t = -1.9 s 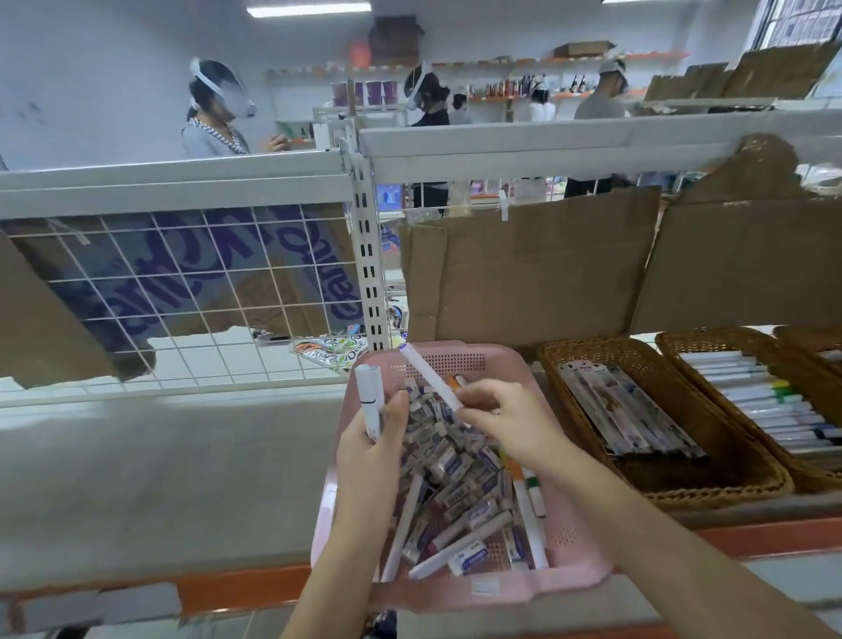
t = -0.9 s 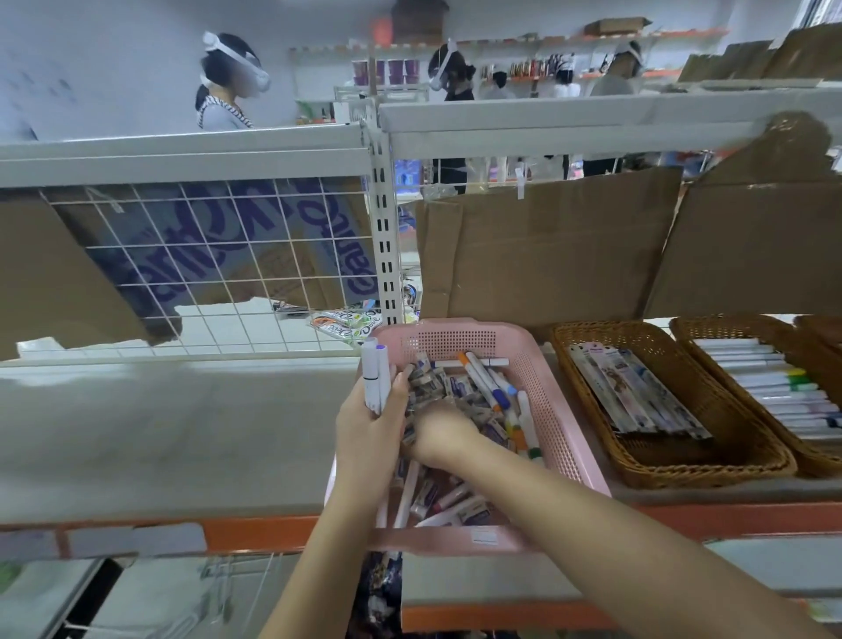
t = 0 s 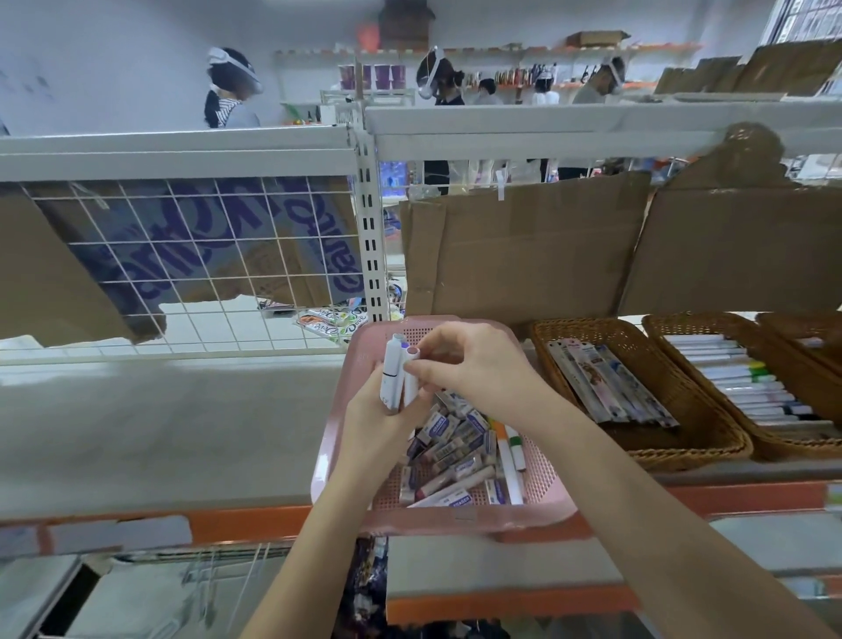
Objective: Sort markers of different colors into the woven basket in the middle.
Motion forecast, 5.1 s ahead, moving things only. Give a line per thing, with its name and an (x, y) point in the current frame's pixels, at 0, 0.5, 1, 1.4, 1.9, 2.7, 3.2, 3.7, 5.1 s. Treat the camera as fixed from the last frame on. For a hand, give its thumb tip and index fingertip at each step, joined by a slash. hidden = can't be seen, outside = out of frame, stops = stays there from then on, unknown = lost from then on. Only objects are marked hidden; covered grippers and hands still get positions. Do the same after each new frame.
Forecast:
white marker with black line: (391, 373) (385, 381) (382, 379) (403, 387) (415, 390) (514, 353) (767, 360) (798, 362) hidden
white marker with purple tip: (401, 373) (394, 373) (389, 372) (412, 375) (423, 376) (506, 341) (758, 349) (790, 351) hidden
white marker: (410, 378) (404, 374) (401, 374) (423, 382) (428, 384) (531, 349) (789, 356) (814, 361) hidden
white marker: (451, 489) (451, 489) (442, 485) (439, 415) (430, 412) (585, 377) outside outside hidden
left hand: (431, 386)/(428, 367) (417, 386)/(415, 386) (413, 385)/(406, 397) (455, 402)/(445, 379) (441, 401)/(448, 360) (535, 357)/(530, 371) (788, 357)/(785, 376) (821, 359)/(822, 372) (785, 406)/(774, 400)
right hand: (403, 363)/(409, 357) (485, 465)/(474, 465) (476, 466)/(471, 462) (449, 379)/(443, 368) (433, 373)/(431, 361) (601, 403)/(589, 392) (839, 400)/(813, 387) (841, 416)/(824, 418) outside

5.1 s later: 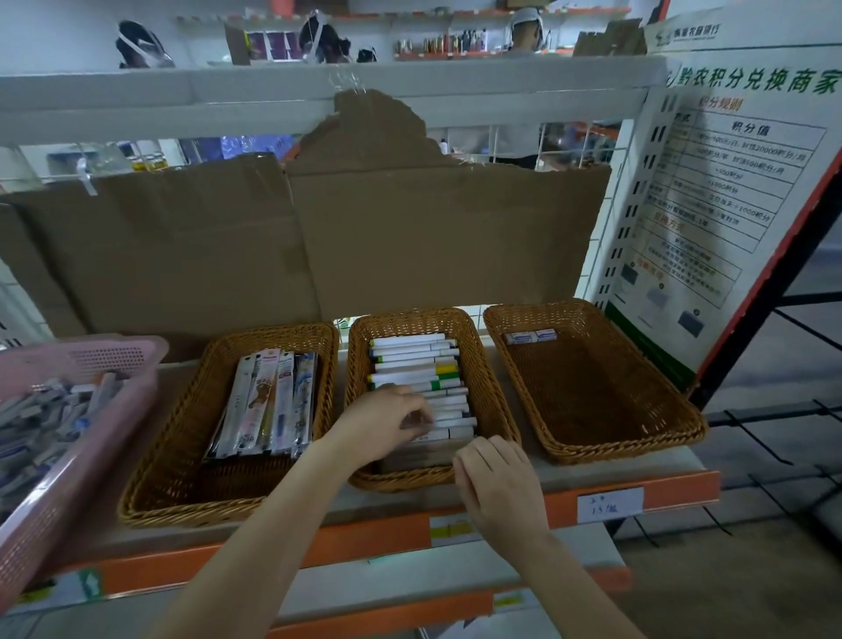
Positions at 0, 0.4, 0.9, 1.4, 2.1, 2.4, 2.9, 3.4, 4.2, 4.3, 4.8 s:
marker with light blue cap: hidden hidden hidden hidden hidden hidden (25, 412) outside outside outside outside
left hand: (432, 422)/(434, 413) (428, 419)/(434, 412) (369, 398)/(361, 397) (87, 403)/(95, 394) outside outside outside outside outside outside outside
right hand: (460, 448)/(462, 460) (455, 455)/(459, 473) (432, 405)/(439, 414) (180, 370)/(209, 375) (62, 400)/(77, 403) (91, 412)/(101, 407) (20, 396)/(42, 399) outside outside outside outside

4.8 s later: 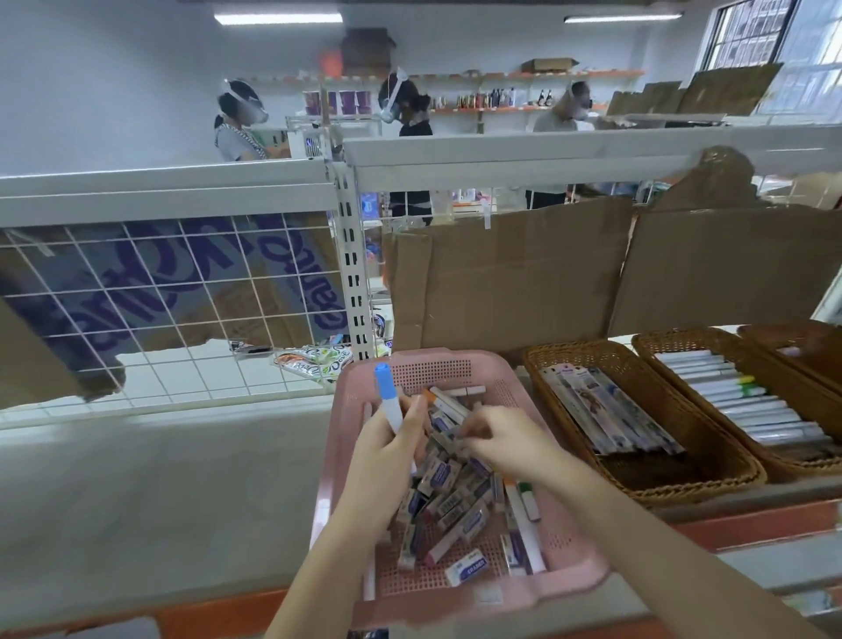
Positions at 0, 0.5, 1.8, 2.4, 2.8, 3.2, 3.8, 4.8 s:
marker with light blue cap: (392, 408) (390, 409) (408, 413) (385, 413) (381, 406) (389, 411) (388, 410) (419, 421)
marker with dark blue cap: (454, 406) hidden (419, 412) (391, 414) (386, 406) (396, 409) (397, 408) (427, 419)
marker with orange cap: (446, 410) (446, 410) hidden (439, 417) (433, 389) (406, 393) (409, 398) (438, 408)
marker with orange cap: (524, 527) (524, 527) (524, 527) (524, 527) (524, 527) (524, 527) (512, 533) (452, 444)
left hand: (423, 394)/(419, 437) (414, 405)/(397, 445) (440, 424)/(440, 435) (423, 414)/(401, 423) (428, 400)/(395, 441) (423, 414)/(411, 441) (425, 412)/(411, 447) (475, 453)/(468, 415)
right hand: (460, 435)/(453, 429) (463, 402)/(464, 409) (434, 436)/(431, 411) (470, 420)/(468, 424) (438, 425)/(440, 421) (429, 465)/(423, 456) (504, 494)/(503, 480) (441, 428)/(428, 417)

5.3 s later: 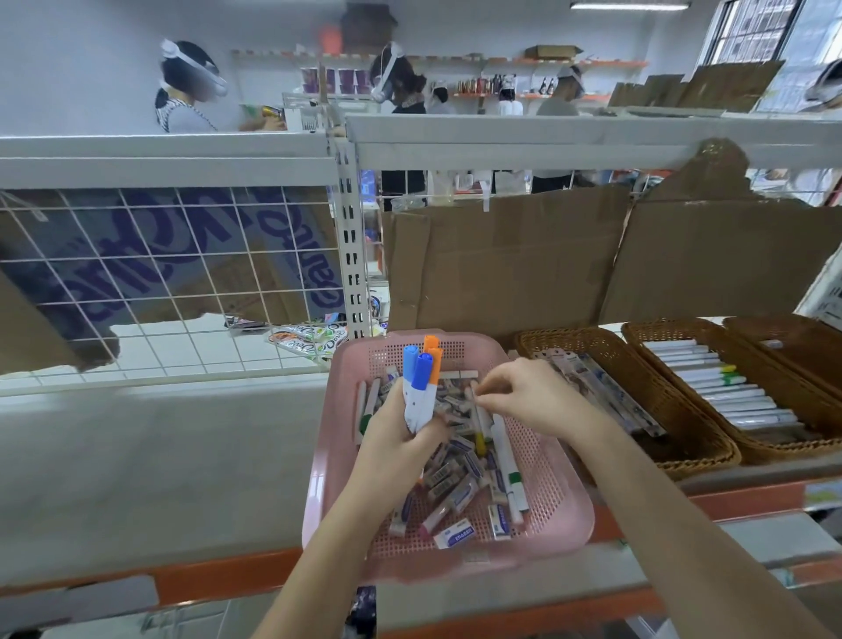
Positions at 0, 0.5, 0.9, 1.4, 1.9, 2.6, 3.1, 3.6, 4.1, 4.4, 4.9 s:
marker with light blue cap: (409, 386) (405, 381) (405, 381) (403, 380) (416, 387) (412, 386) (498, 365) (798, 356) (812, 349) (787, 363) (771, 386)
marker with dark blue cap: (418, 391) (414, 391) (415, 390) (414, 389) (426, 398) (418, 395) (477, 366) (726, 358) (765, 359) (746, 373) (733, 397)
marker with orange cap: (429, 373) (425, 369) (425, 370) (424, 369) (434, 373) (420, 376) (479, 346) (720, 340) (756, 344) (743, 359) (732, 386)
marker with orange cap: (433, 383) (428, 379) (428, 380) (427, 379) (443, 393) (430, 388) (497, 361) (750, 352) (776, 351) (755, 364) (739, 392)
marker with mint green cap: hidden hidden hidden (459, 396) (454, 397) (434, 381) (496, 348) (738, 340) (773, 344) (749, 360) hidden
left hand: (434, 418)/(423, 419) (428, 404)/(417, 412) (428, 408)/(418, 414) (428, 408)/(418, 416) (456, 418)/(439, 389) (429, 408)/(425, 414) (489, 375)/(496, 377) (742, 355)/(743, 368) (779, 356)/(777, 351) (752, 377)/(725, 370) (751, 401)/(705, 375)
right hand: (472, 397)/(469, 393) (471, 403)/(475, 394) (467, 423)/(470, 397) (466, 414)/(472, 406) (441, 394)/(446, 390) (468, 430)/(464, 422) (560, 408)/(552, 400) (783, 393)/(763, 389) (806, 409)/(794, 410) (813, 422)/(823, 435) (811, 429)/outside

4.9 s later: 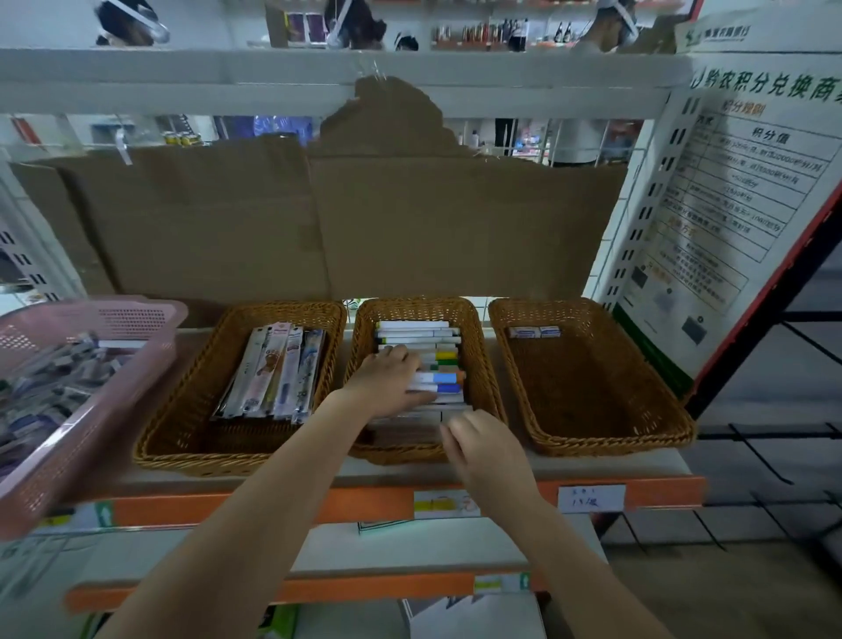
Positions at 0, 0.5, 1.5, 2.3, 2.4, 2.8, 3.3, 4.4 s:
marker with light blue cap: (428, 378) (431, 412) hidden hidden hidden hidden hidden hidden
marker with dark green cap: (21, 369) (21, 369) (21, 369) (21, 369) (21, 369) (21, 369) (21, 369) outside
left hand: (436, 393)/(420, 361) (418, 391)/(426, 385) (283, 351)/(275, 355) outside outside outside outside outside
right hand: (445, 430)/(456, 450) (446, 421)/(452, 445) (361, 336)/(378, 357) outside/(22, 394) (12, 387)/(31, 400) (25, 388)/(45, 394) (20, 369)/(11, 376) outside

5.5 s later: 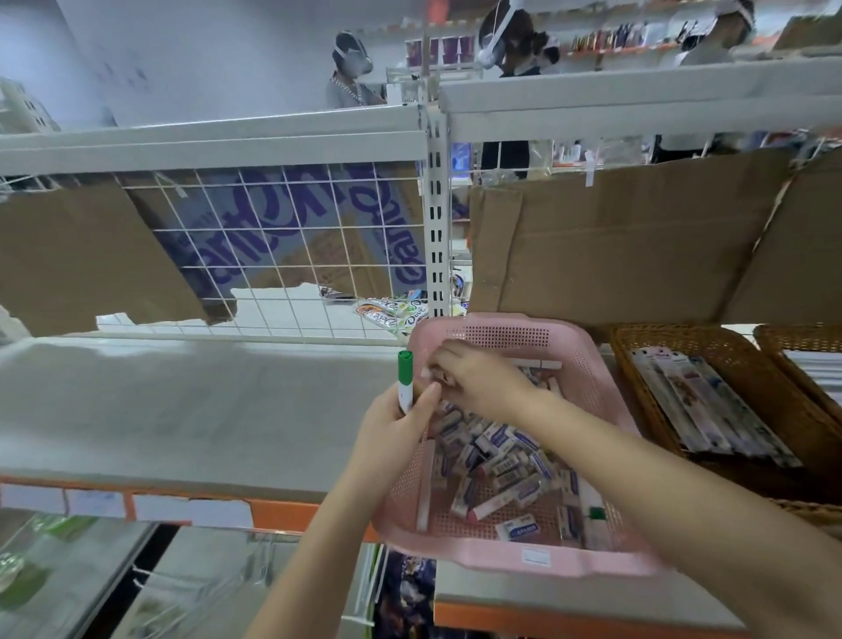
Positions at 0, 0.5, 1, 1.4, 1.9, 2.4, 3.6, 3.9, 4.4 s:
marker with dark green cap: (405, 386) (452, 375) (408, 376) (411, 381) (404, 367) (460, 368) (475, 375) stops
white marker: (433, 389) (466, 380) (415, 386) (415, 391) (408, 379) (462, 385) stops
white marker with purple tip: (425, 487) (425, 487) (425, 487) (421, 502) (473, 408) (484, 429) (467, 420) stops
left hand: (434, 384)/(414, 416) (493, 399)/(490, 390) (442, 388)/(423, 421) (441, 391)/(424, 423) (444, 378)/(428, 415) (519, 425)/(505, 416) (487, 418)/(468, 425) (495, 408)/(479, 426) (501, 406)/(475, 430)
right hand: (431, 377)/(431, 362) (471, 371)/(465, 362) (457, 455)/(451, 451) (437, 482)/(422, 474) (486, 407)/(485, 397) (497, 412)/(486, 399) (579, 470)/(563, 462) stops

